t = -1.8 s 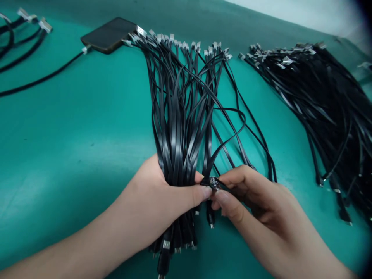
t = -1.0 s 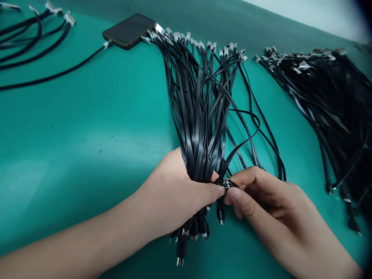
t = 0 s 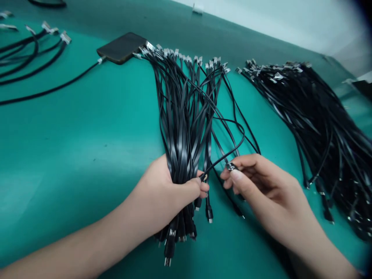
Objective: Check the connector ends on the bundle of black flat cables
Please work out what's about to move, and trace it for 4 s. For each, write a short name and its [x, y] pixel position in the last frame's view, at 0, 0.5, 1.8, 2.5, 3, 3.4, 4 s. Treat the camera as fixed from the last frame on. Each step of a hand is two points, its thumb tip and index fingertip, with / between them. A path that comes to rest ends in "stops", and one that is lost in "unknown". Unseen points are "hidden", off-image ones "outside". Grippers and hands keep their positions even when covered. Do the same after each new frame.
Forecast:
small black metal-tipped tool: [232, 167] [222, 178] [219, 181] [216, 181] [217, 182] [295, 159] [229, 174]
left hand: [207, 179]/[199, 172] [209, 176]/[202, 172] [210, 174]/[202, 171] [210, 178]/[201, 171] [211, 178]/[201, 171] [211, 172]/[205, 172] [206, 181]/[201, 169]
right hand: [232, 169]/[230, 171] [219, 179]/[216, 185] [218, 186]/[213, 190] [215, 185]/[213, 191] [214, 183]/[215, 194] [284, 161]/[285, 162] [226, 176]/[224, 184]

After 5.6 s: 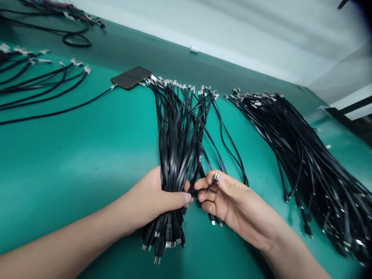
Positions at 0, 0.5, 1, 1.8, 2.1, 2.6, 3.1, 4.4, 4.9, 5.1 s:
small black metal-tipped tool: [215, 179] [216, 176] [215, 185] [204, 189] [204, 188] [204, 188] [203, 189] [207, 187] [221, 163] [216, 160]
left hand: [199, 196]/[187, 189] [196, 194]/[186, 189] [196, 193]/[187, 188] [194, 195]/[187, 188] [195, 193]/[187, 188] [195, 192]/[187, 187] [196, 191]/[187, 187] [197, 193]/[194, 177] [201, 195]/[187, 187] [202, 198]/[193, 187]
right hand: [214, 173]/[208, 182] [220, 171]/[205, 178] [213, 183]/[204, 193] [204, 190]/[203, 197] [204, 190]/[202, 195] [203, 189]/[201, 197] [202, 191]/[203, 200] [208, 180]/[199, 193] [222, 157]/[211, 168] [218, 156]/[211, 167]

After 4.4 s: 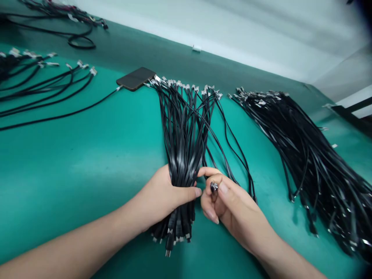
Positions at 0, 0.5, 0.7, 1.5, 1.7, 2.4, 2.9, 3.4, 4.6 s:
small black metal-tipped tool: [214, 187] [228, 163] [222, 160] [218, 171] [215, 179] [209, 191] [208, 192] [207, 191] [212, 187]
left hand: [204, 193]/[201, 177] [209, 194]/[194, 187] [209, 197]/[199, 187] [205, 196]/[200, 190] [204, 195]/[196, 189] [203, 193]/[193, 188] [202, 195]/[193, 189] stops
right hand: [216, 180]/[207, 192] [228, 158]/[218, 169] [225, 157]/[218, 167] [223, 169]/[216, 178] [216, 179]/[213, 187] [207, 189]/[208, 201] [206, 191]/[208, 203] [206, 191]/[209, 204] [212, 188]/[210, 198]

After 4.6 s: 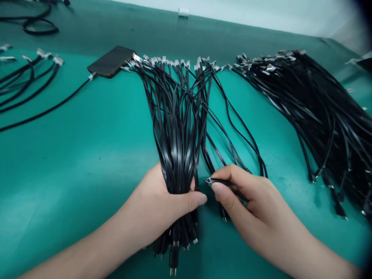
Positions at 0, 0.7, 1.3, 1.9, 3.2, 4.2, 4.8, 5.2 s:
small black metal-tipped tool: [213, 181] [209, 188] [209, 190] [226, 178] [234, 152] [210, 184] [209, 186] [209, 188]
left hand: [205, 194]/[189, 189] [203, 194]/[188, 189] [206, 195]/[190, 192] [200, 187]/[196, 185] [205, 199]/[198, 186] [202, 190]/[192, 190] stops
right hand: [214, 183]/[213, 194] [206, 188]/[207, 203] [208, 188]/[211, 205] [227, 176]/[217, 182] [236, 147]/[225, 160] [207, 184]/[209, 197] [207, 186]/[209, 200] [206, 187]/[209, 202]

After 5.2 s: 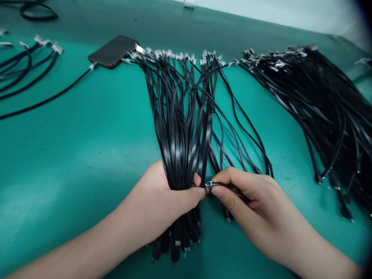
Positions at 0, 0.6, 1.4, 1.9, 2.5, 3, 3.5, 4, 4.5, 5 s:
small black metal-tipped tool: [214, 185] [223, 175] [218, 180] [218, 176] [247, 175] [219, 193] [240, 157] [227, 174] [214, 184] [213, 185]
left hand: [206, 189]/[196, 185] [209, 187]/[197, 182] [210, 192]/[195, 188] [212, 195]/[191, 190] [204, 185]/[203, 184] [211, 194]/[193, 189] [212, 202]/[204, 193] [214, 199]/[201, 191] [210, 191]/[193, 192] [207, 192]/[195, 193]
right hand: [211, 185]/[214, 200] [224, 173]/[217, 182] [219, 177]/[211, 185] [218, 176]/[214, 186] [246, 176]/[233, 177] [222, 186]/[212, 199] [240, 157]/[233, 160] [227, 173]/[217, 174] [210, 183]/[211, 195] [210, 186]/[210, 197]

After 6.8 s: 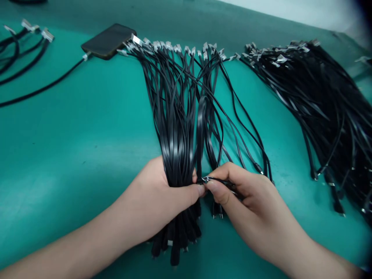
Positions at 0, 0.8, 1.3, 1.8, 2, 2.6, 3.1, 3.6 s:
small black metal-tipped tool: [210, 180] [235, 175] [233, 161] [224, 171] [216, 179] [213, 179] [212, 179] [231, 179]
left hand: [206, 186]/[191, 186] [209, 183]/[194, 180] [213, 184]/[196, 178] [209, 182]/[195, 178] [208, 182]/[196, 176] [207, 184]/[198, 174] [206, 183]/[198, 175] [208, 191]/[197, 178]
right hand: [208, 179]/[208, 194] [229, 173]/[219, 182] [241, 151]/[230, 168] [222, 171]/[218, 176] [216, 182]/[212, 185] [212, 183]/[208, 182] [212, 179]/[208, 185] [238, 177]/[221, 182]

